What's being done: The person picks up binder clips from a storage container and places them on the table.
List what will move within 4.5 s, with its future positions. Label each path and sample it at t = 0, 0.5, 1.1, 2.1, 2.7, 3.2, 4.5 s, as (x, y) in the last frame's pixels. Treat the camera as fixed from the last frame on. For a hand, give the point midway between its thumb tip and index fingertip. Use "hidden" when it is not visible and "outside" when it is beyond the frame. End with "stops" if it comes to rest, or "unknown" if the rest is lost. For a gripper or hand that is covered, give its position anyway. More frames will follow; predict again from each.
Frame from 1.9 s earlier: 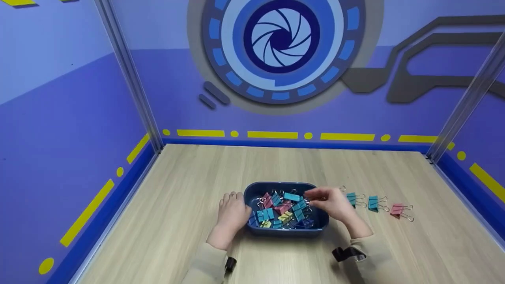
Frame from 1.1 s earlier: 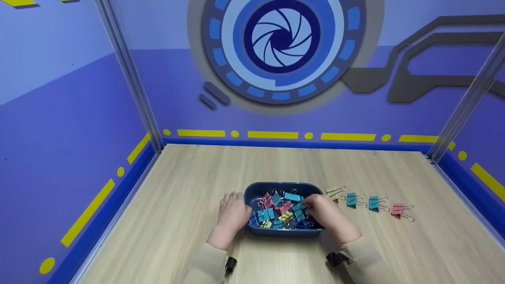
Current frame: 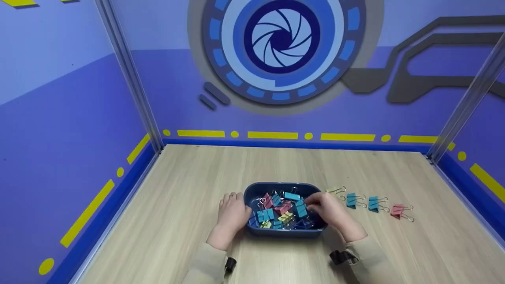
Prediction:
teal binder clip: (301, 211) (304, 207) (310, 197) (338, 204) (337, 211) (337, 210) hidden
right hand: (309, 207) (313, 204) (320, 197) (346, 204) (345, 211) (346, 210) (304, 203)

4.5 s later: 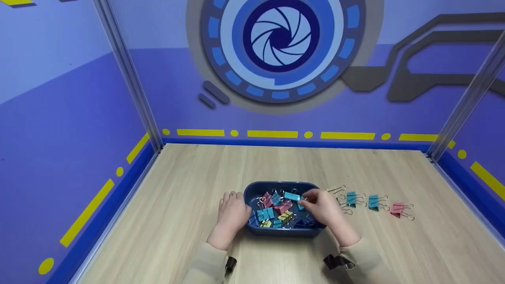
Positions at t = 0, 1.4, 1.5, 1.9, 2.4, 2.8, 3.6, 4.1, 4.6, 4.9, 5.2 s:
pink binder clip: (284, 207) (282, 211) (281, 212) (283, 212) (282, 212) (283, 210) (286, 202) (301, 198) (327, 198) (345, 206) (358, 214)
right hand: (304, 202) (293, 213) (292, 214) (292, 214) (290, 211) (290, 210) (296, 202) (312, 198) (338, 198) (355, 204) (367, 214)

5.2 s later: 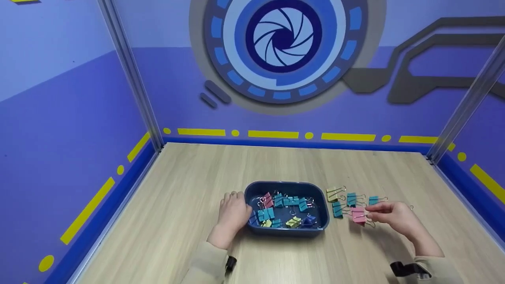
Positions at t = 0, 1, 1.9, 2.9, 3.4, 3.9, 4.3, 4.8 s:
right hand: (368, 214) (369, 215) (369, 204) (315, 198) (313, 201) (307, 206) stops

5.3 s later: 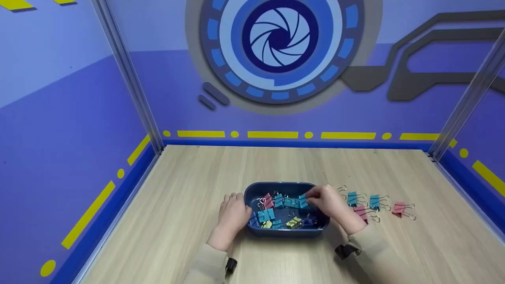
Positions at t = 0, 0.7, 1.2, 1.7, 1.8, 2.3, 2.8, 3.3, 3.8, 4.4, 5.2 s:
teal binder clip: (303, 202) (308, 198) (329, 199) (357, 203) (368, 204) (392, 217) (390, 225) stops
right hand: (310, 201) (317, 198) (337, 200) (365, 203) (375, 204) (399, 217) (398, 224) (395, 224) (385, 206) (312, 199) (296, 206)

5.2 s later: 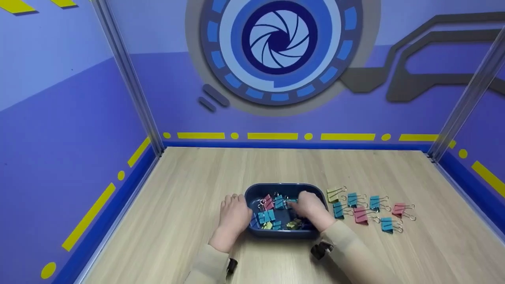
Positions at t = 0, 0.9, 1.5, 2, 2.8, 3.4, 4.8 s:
teal binder clip: (291, 204) (289, 207) (291, 205) (300, 197) (333, 184) (340, 220) (337, 214)
right hand: (297, 207) (297, 208) (299, 205) (309, 198) (340, 185) (348, 220) (344, 210)

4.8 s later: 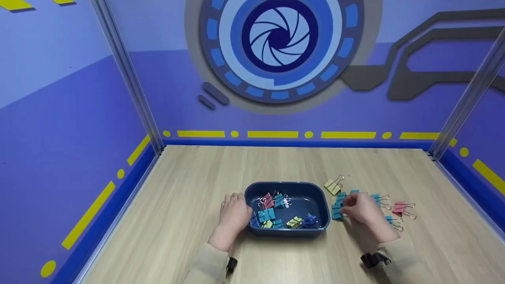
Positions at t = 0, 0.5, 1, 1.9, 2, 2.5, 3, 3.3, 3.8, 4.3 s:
teal binder clip: (279, 201) (279, 201) (279, 201) (279, 201) (278, 201) (279, 203) (280, 202) (280, 201) (285, 198) (300, 201)
right hand: (344, 209) (338, 192) (306, 189) (287, 198) (286, 199) (287, 205) (287, 203) (288, 202) (293, 199) (309, 202)

